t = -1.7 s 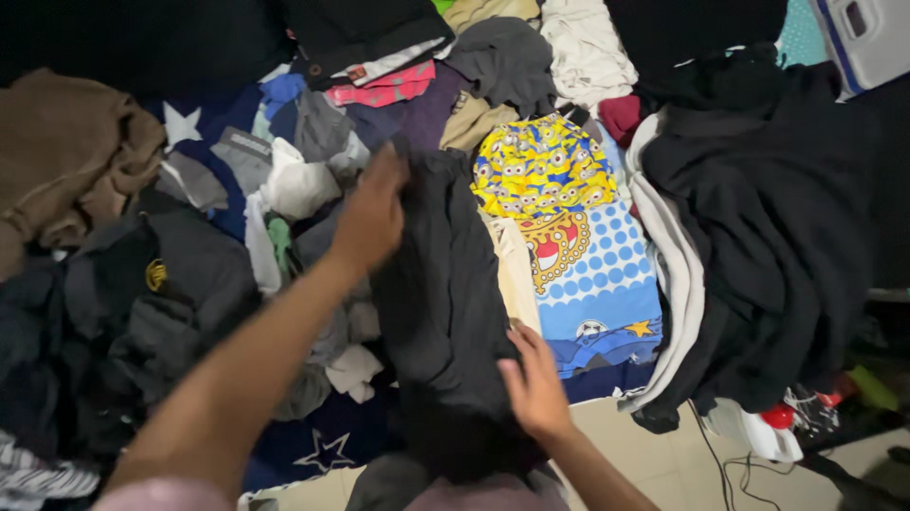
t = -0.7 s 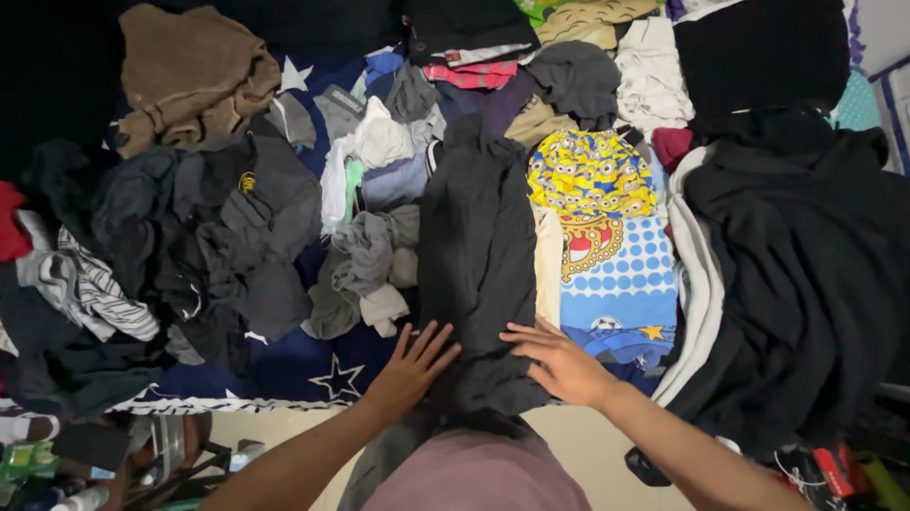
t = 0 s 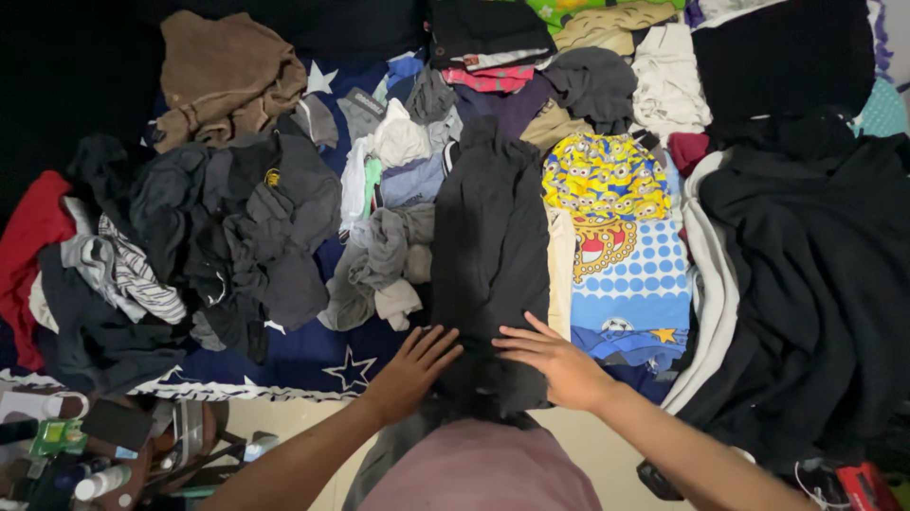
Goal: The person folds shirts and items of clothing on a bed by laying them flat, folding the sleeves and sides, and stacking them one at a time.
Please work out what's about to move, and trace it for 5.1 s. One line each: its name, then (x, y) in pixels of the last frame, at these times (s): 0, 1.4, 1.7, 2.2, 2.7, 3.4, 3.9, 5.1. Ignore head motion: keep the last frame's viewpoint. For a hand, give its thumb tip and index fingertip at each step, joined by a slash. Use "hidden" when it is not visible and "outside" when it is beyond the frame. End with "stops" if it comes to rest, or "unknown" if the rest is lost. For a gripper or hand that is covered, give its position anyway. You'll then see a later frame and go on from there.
black Supreme T-shirt: (491, 270) (562, 266) (554, 354) (511, 284) (489, 256) (479, 258) (536, 159) (509, 270)
left hand: (425, 387)/(459, 347) (478, 288)/(485, 241) (491, 411)/(504, 356) (462, 333)/(456, 291) (448, 245)/(439, 252) (455, 292)/(454, 297) (477, 147)/(479, 138) (496, 347)/(485, 292)
right hand: (550, 380)/(503, 361) (644, 291)/(638, 260) (682, 413)/(668, 385) (577, 294)/(567, 267) (527, 263)/(531, 264) (518, 257)/(526, 254) (584, 146)/(592, 122) (497, 307)/(522, 259)

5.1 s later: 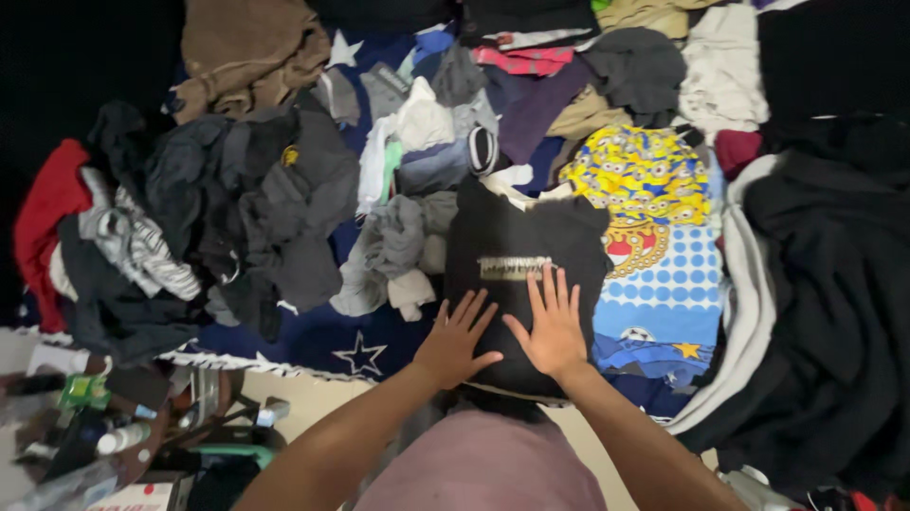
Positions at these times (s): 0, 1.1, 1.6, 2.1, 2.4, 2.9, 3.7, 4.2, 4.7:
black Supreme T-shirt: (523, 284) (473, 285) stops
dark gray Orang Tua T-shirt: (299, 227) (299, 227) (292, 215) (296, 199) (242, 178) (325, 119) (242, 153) (321, 189) (366, 195)
left hand: (504, 357)/(496, 299) (329, 244)/(321, 198) (302, 152)/(301, 145) (283, 156)/(285, 145) (222, 96)/(223, 79) (141, 74)/(126, 51) outside (350, 222)/(344, 188) (277, 157)/(285, 162)
right hand: (508, 315)/(538, 267) (457, 276)/(481, 236) (400, 248)/(408, 223) (374, 262)/(392, 228) (384, 169)/(390, 166) (485, 53)/(496, 41) (310, 273)/(300, 192) (368, 174)/(368, 191) (454, 156)/(448, 152)

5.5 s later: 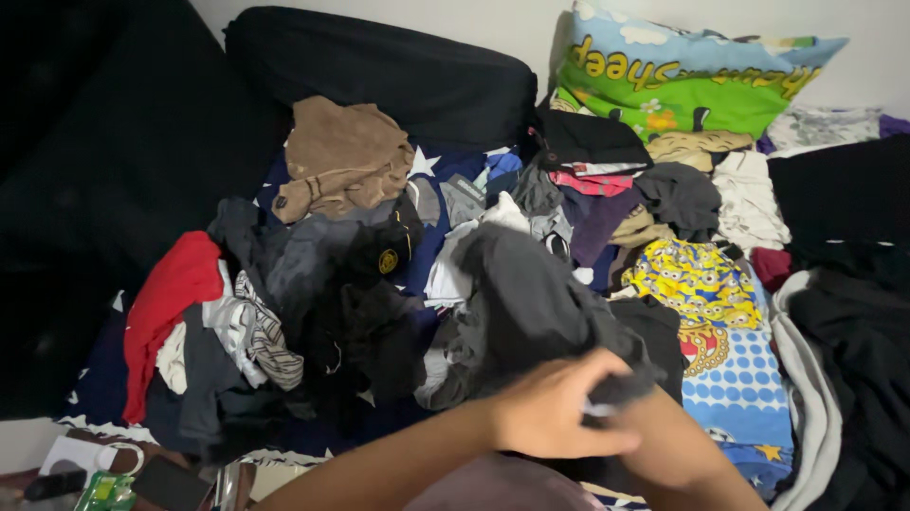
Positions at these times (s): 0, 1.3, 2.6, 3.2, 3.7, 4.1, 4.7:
dark gray Orang Tua T-shirt: (533, 312) (501, 280) (526, 251) (522, 325) (540, 277) (486, 307) (546, 260)
left hand: (622, 429)/(623, 378) (342, 285)/(348, 291) (501, 309)/(499, 293) (512, 320)/(508, 289) (434, 268)/(436, 275) (518, 290)/(504, 248) (494, 292)/(481, 254)
right hand: (480, 278)/(475, 264) (652, 256)/(646, 246) (516, 227)/(502, 221) (494, 294)/(473, 280) (624, 197)/(639, 185) (502, 318)/(486, 320) (524, 251)/(506, 252)

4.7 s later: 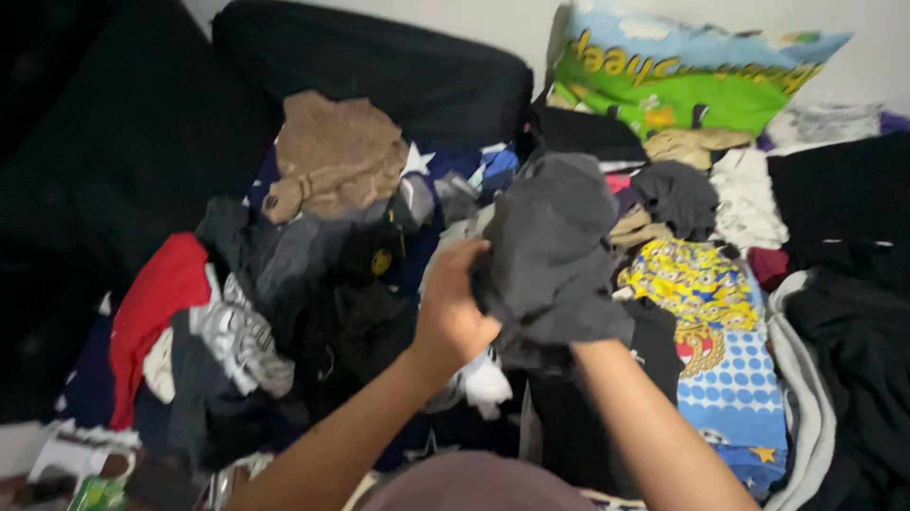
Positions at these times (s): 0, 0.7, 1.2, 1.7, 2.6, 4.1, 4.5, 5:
dark gray Orang Tua T-shirt: (552, 263) (543, 291) (547, 302) (543, 301) (575, 261) (514, 293) (530, 289) (509, 323)
left hand: (498, 296)/(486, 259) (574, 374)/(580, 340) (499, 326)/(514, 287) (580, 371)/(598, 342) (417, 202)/(447, 195) (473, 277)/(440, 272) (478, 325)/(463, 290) (443, 326)/(452, 316)
right hand: (529, 252)/(510, 253) (525, 259)/(508, 254) (535, 268)/(523, 259) (506, 280)/(488, 267) (767, 146)/(779, 147) (598, 253)/(583, 221) (640, 233)/(618, 229) (588, 296)/(577, 300)

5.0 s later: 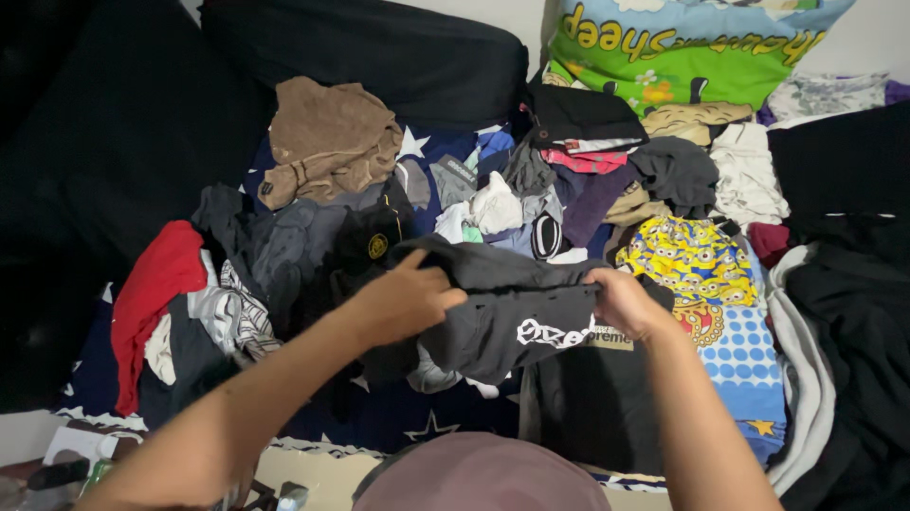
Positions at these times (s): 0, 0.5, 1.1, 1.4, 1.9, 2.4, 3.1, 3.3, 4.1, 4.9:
dark gray Orang Tua T-shirt: (505, 309) (493, 319) (466, 330) (488, 316) (532, 284) (533, 254) (552, 196) (547, 194) (541, 244) (551, 101)
left hand: (437, 314)/(445, 304) (430, 326)/(431, 303) (395, 345)/(397, 327) (391, 303)/(390, 284) (421, 242)/(422, 207) (430, 212)/(426, 164) (362, 83)/(381, 72) (351, 68)/(368, 52) (408, 212)/(398, 147) (251, 76)/(262, 50)
right hand: (586, 280)/(574, 284) (562, 312)/(540, 317) (500, 314)/(480, 318) (570, 261)/(574, 266) (671, 193)/(666, 216) (664, 240)/(680, 197) (814, 165)/(816, 136) (816, 148)/(818, 141) (734, 203)/(724, 171) (862, 160)/(855, 160)

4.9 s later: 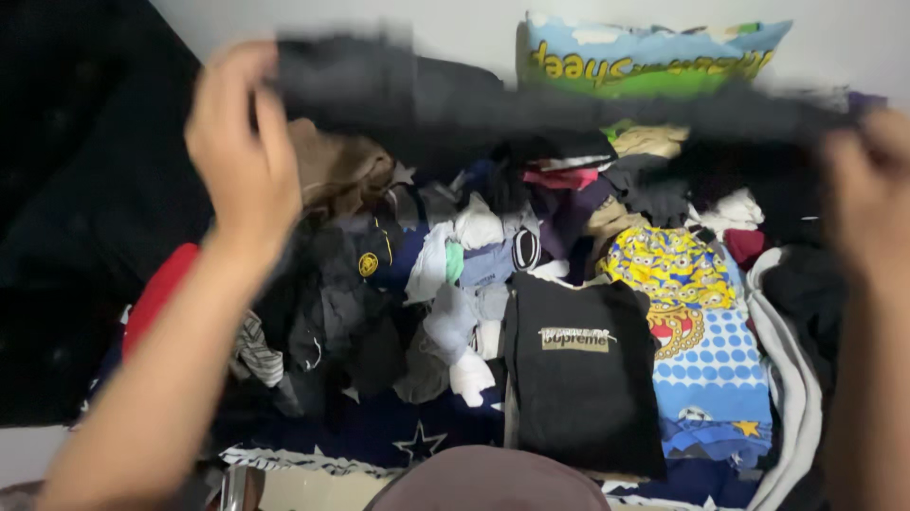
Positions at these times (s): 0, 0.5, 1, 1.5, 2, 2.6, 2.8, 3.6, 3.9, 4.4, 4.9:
dark gray Orang Tua T-shirt: (526, 114) (486, 299) (493, 265) (455, 224) (470, 283) (506, 285) (497, 292) (503, 262) (506, 271) (488, 263) (485, 280)
left hand: (259, 99)/(269, 76) (370, 415)/(372, 401) (258, 273)/(261, 255) (197, 45)/(189, 54) (352, 119)/(341, 122) (427, 252)/(411, 261) (426, 234)/(401, 240) (488, 187)/(480, 177) (519, 253)/(525, 226) (442, 302)/(420, 275) (421, 350)/(414, 329)
right hand: (818, 159)/(813, 159) (612, 417)/(613, 404) (781, 298)/(783, 294) (862, 103)/(881, 110) (649, 145)/(677, 151) (613, 263)/(614, 280) (600, 253)/(601, 273) (612, 231)/(608, 241) (613, 224)/(627, 224) (481, 248)/(487, 228) (531, 308)/(559, 293)

